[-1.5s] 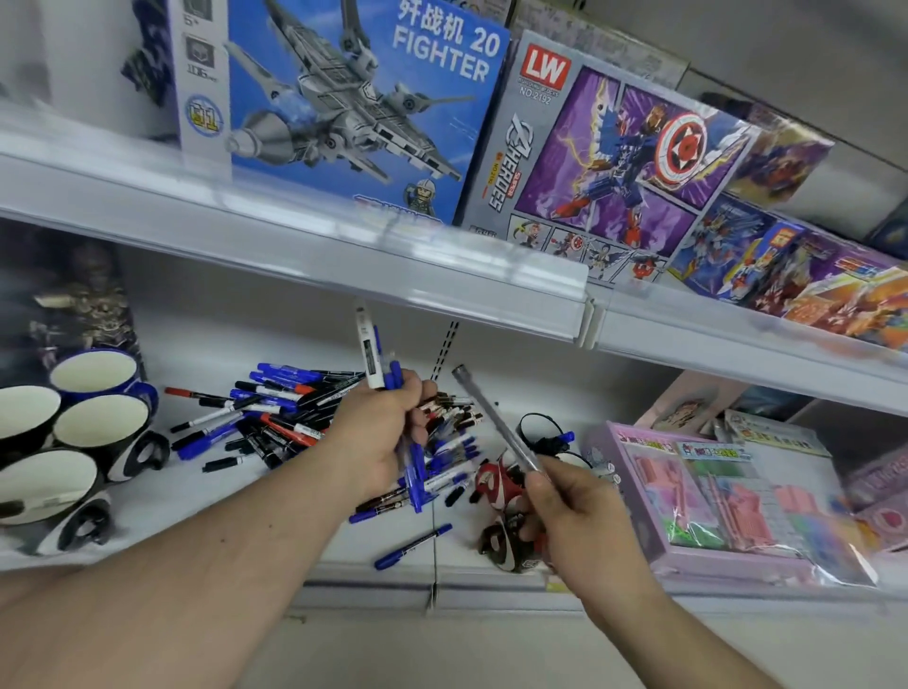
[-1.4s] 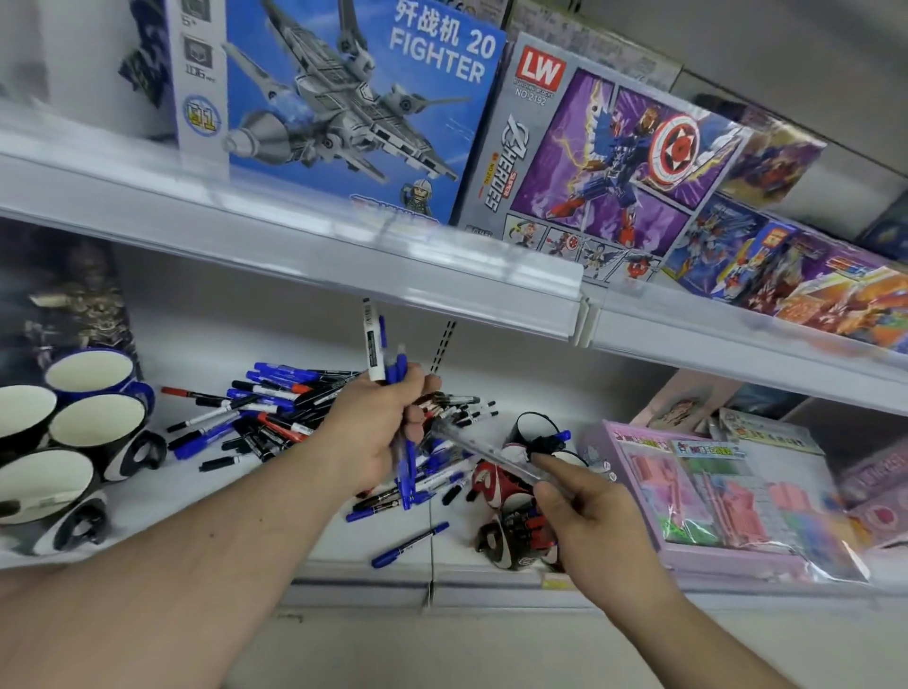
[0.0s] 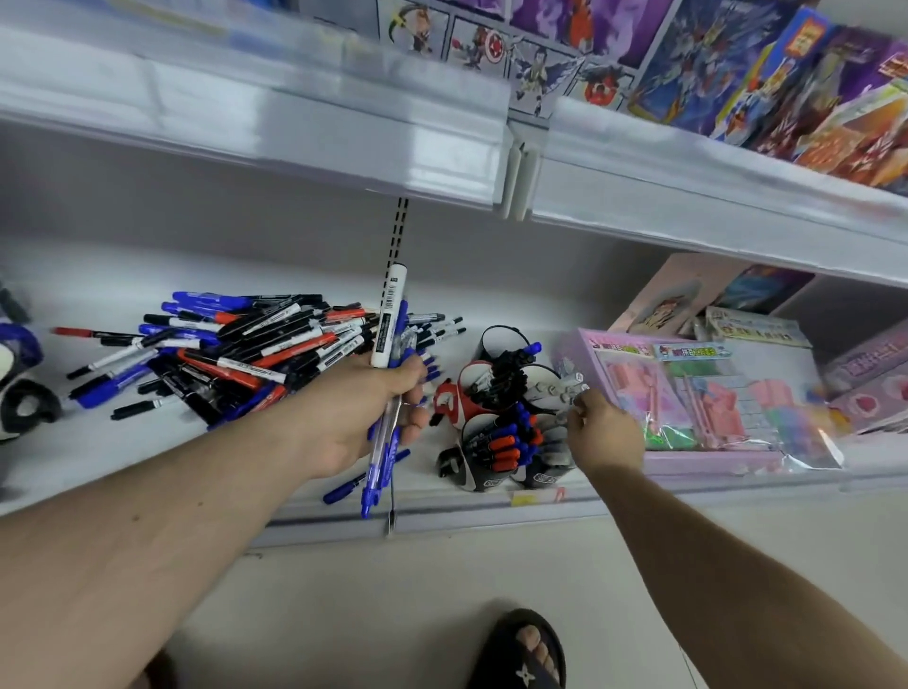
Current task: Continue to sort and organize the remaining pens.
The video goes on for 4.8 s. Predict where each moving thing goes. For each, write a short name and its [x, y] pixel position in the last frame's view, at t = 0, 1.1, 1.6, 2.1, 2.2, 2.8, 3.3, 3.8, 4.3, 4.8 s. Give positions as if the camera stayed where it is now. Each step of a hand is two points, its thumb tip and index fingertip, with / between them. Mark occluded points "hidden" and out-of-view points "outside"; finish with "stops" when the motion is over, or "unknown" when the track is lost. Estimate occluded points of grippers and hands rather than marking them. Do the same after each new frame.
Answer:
white marker with black cap: [387, 324] [287, 287] [111, 306] outside outside outside outside outside outside outside
bunch of clear blue ballpoint pens: [383, 433] [373, 373] [301, 314] [1, 354] outside outside outside outside outside outside
clear blue ballpoint pen: [397, 348] hidden [154, 371] outside outside outside outside outside outside outside
left hand: [426, 363]/[431, 381] [354, 308]/[376, 327] [183, 352]/[192, 360] outside outside outside outside outside outside outside
right hand: [576, 410]/[579, 410] [389, 402]/[379, 381] [343, 342]/[340, 328] [33, 346]/[8, 329] outside outside outside outside outside outside

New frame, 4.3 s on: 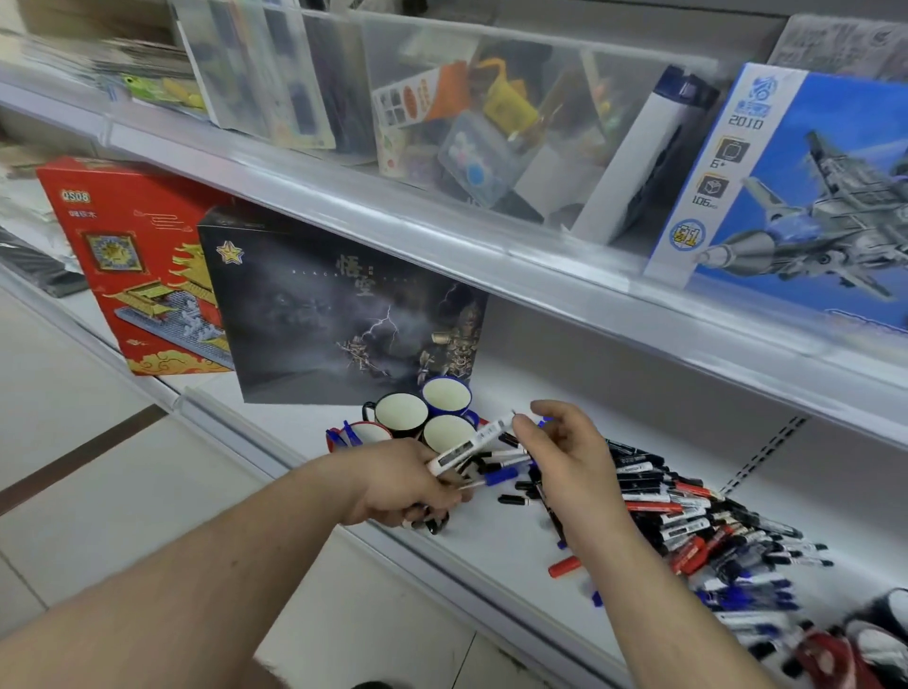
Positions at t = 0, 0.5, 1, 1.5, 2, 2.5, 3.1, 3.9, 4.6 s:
white marker with black cap: [465, 449] [504, 464] [472, 473] [493, 496] [550, 535] [422, 461] [410, 489] stops
clear blue ballpoint pen: [490, 477] [415, 435] [331, 432] [355, 434] hidden hidden hidden hidden hidden
pile of mixed pens and markers: [667, 519] [667, 519] [667, 519] [667, 519] [667, 519] [667, 519] [667, 519] [667, 519] [643, 505]
left hand: [460, 499]/[464, 503] [404, 430]/[400, 458] [320, 415]/[333, 415] [344, 435]/[350, 409] [500, 457]/[506, 469] [423, 457]/[427, 447] [420, 496]/[416, 485] [610, 568]/[601, 555] [619, 596]/[583, 535]
right hand: [513, 416]/[522, 404] [518, 481]/[506, 467] [471, 472]/[452, 463] [486, 470]/[474, 466] [567, 508]/[558, 497] [535, 499]/[531, 499] [629, 576]/[619, 597] [715, 664]/[728, 667] [666, 578]/[748, 603]

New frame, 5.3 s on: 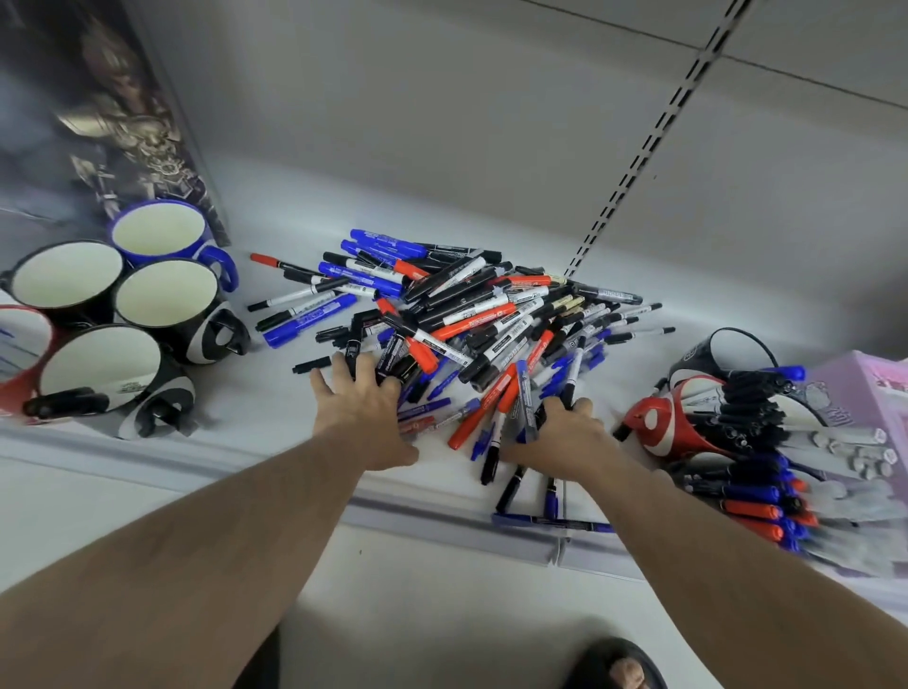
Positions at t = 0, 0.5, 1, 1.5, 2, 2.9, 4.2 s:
handful of red, blue and grey pens: hidden hidden [388, 386] [384, 363] [388, 367] [411, 369] [420, 420]
thick black marker: hidden hidden hidden hidden [460, 342] [520, 497] [432, 413]
left hand: [417, 450]/[388, 387] [427, 435]/[393, 337] [363, 410]/[368, 374] [366, 386]/[368, 344] [350, 390]/[366, 343] [413, 347]/[408, 348] [449, 402]/[446, 414]
right hand: [500, 448]/[547, 412] [480, 417]/[583, 375] [495, 429]/[581, 380] [495, 394]/[577, 372] [502, 314]/[487, 334] [481, 417]/[490, 448] [536, 531]/[546, 510]

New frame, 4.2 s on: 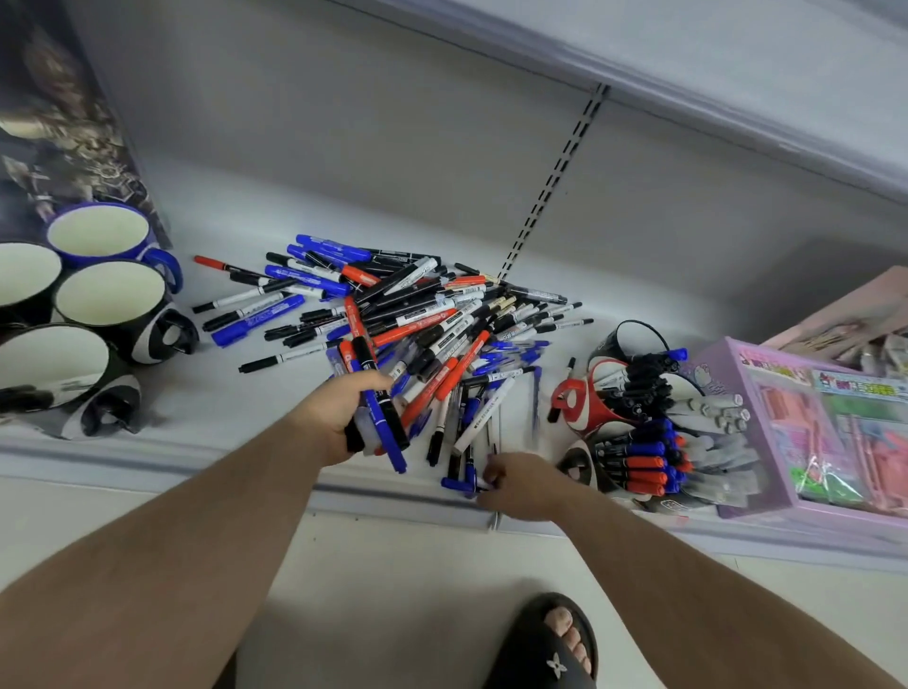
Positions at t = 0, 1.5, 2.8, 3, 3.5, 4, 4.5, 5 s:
handful of red, blue and grey pens: [369, 405] [366, 419] [430, 461] [437, 492] [389, 441] [407, 428] [443, 453] [529, 479]
thick black marker: [380, 398] [374, 405] [431, 430] [441, 462] [402, 397] [404, 401] [450, 401] [562, 465]
all-white pen: [484, 415] [458, 412] [497, 651] outside [548, 665] hidden [611, 632] hidden
blue marker and blue pen bunch: [465, 480] [481, 423] [504, 494] [549, 518] [689, 552] [625, 488] [735, 515] [812, 498]
left hand: [395, 389]/[392, 398] [387, 404]/[375, 409] [457, 417]/[463, 432] [471, 432]/[487, 453] [446, 382]/[424, 348] [428, 346]/[451, 353] [500, 377]/[479, 348] [610, 480]/[584, 393]
right hand: [476, 500]/[485, 483] [448, 434]/[465, 436] [482, 536]/[471, 497] [504, 597]/[476, 534] [554, 509]/[606, 523] [534, 493]/[562, 546] [641, 464]/[603, 473] [703, 438]/[683, 442]

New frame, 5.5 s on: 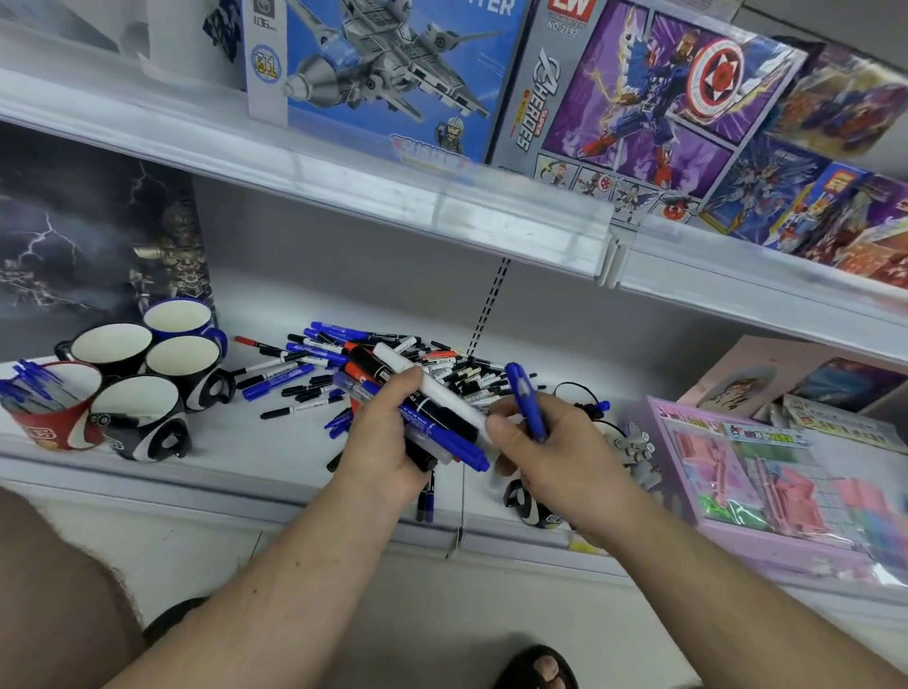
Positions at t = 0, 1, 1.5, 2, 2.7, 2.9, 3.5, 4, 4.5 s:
handful of red, blue and grey pens: [409, 412] [488, 408] [482, 418] [475, 432] [494, 442] [489, 444] [478, 436] [485, 432] [457, 416]
thick black marker: [414, 395] [492, 394] [488, 403] [483, 416] [498, 418] [494, 421] [554, 373] [523, 395] [588, 398]
all-white pen: [437, 391] [664, 401] [615, 434] [615, 442] hidden hidden hidden hidden hidden
blue marker and blue pen bunch: [531, 415] [725, 388] [637, 410] [629, 407] [565, 472] [552, 474] [623, 460] [583, 482] [669, 451]
left hand: [428, 369]/[436, 374] [510, 384]/[505, 389] [503, 393]/[497, 393] [498, 404]/[495, 404] [510, 399]/[517, 418] [509, 404]/[512, 415] [498, 424]/[513, 399] [515, 419]/[517, 402] [470, 392]/[480, 387]
right hand: [489, 415]/[489, 420] [713, 402]/[710, 407] [634, 419]/[637, 421] [631, 424]/[632, 432] [532, 448]/[540, 477] [526, 448]/[530, 482] [597, 411]/[576, 427] [554, 435]/[549, 468] [642, 423]/[634, 411]

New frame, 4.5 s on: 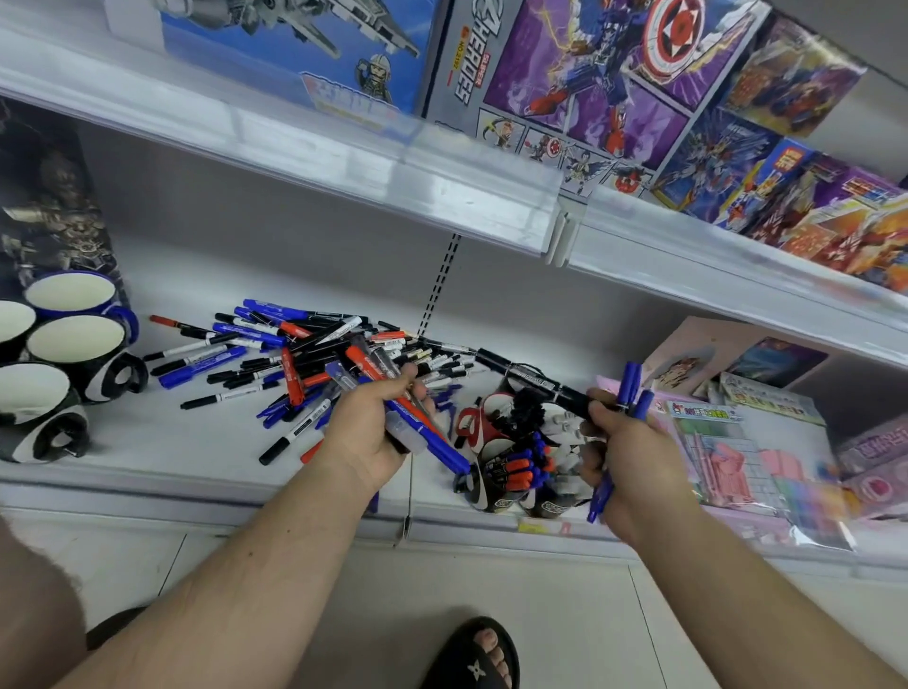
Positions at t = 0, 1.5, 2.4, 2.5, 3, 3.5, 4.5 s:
handful of red, blue and grey pens: [397, 405] [409, 403] [422, 418] [428, 420] [388, 394] [358, 389] [395, 410]
thick black marker: [536, 384] [565, 365] hidden hidden hidden hidden hidden
blue marker and blue pen bunch: [616, 438] [600, 354] [508, 415] [505, 431] [490, 408] [502, 418] [510, 443]
left hand: [412, 379]/[422, 374] [423, 381]/[425, 375] [449, 392]/[449, 397] [460, 392]/[459, 400] [431, 384]/[414, 359] [385, 343]/[386, 355] [399, 345]/[404, 376]
right hand: [590, 409]/[582, 398] [583, 366]/[586, 370] [478, 376]/[465, 415] [470, 388]/[464, 436] [472, 379]/[465, 374] [478, 398]/[481, 380] [481, 408]/[479, 419]

